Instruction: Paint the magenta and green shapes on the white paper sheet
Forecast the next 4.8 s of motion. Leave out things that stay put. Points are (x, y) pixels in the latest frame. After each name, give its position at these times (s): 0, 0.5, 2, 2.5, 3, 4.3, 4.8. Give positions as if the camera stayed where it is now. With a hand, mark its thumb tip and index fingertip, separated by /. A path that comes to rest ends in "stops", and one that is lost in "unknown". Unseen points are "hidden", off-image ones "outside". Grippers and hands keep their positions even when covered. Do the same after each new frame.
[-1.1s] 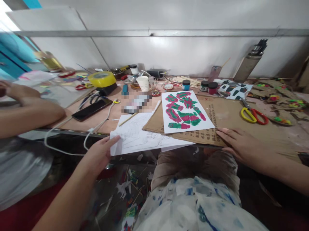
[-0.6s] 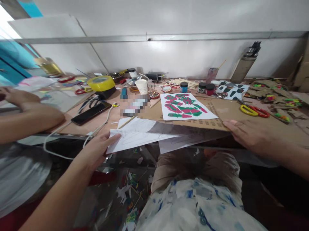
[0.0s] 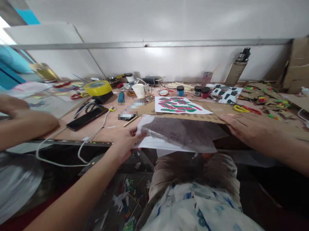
white paper with pencil outlines: (171, 135) (186, 133) hidden hidden hidden hidden hidden
brown printed cardboard sheet: (208, 112) (207, 112) (205, 115) (206, 123) (202, 126) (199, 132) (199, 132)
left hand: (149, 135)/(146, 130) (168, 126)/(164, 125) unknown
right hand: (236, 127)/(223, 121) (230, 128)/(217, 122) (220, 132)/(210, 126) (214, 146)/(204, 140) (209, 144)/(201, 139) (232, 146)/(223, 142) (203, 110)/(202, 107)

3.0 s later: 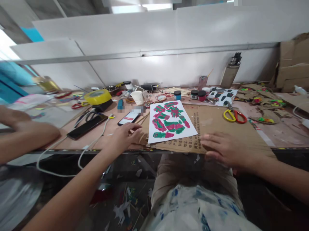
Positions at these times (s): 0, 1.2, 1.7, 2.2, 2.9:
left hand: (143, 128)/(143, 127) (140, 135)/(134, 135) (132, 96)/(140, 100) (149, 107)/(148, 110) unknown
right hand: (207, 146)/(199, 141) (230, 146)/(221, 143) (200, 112)/(199, 109) (195, 117)/(192, 116) (204, 108)/(202, 112)

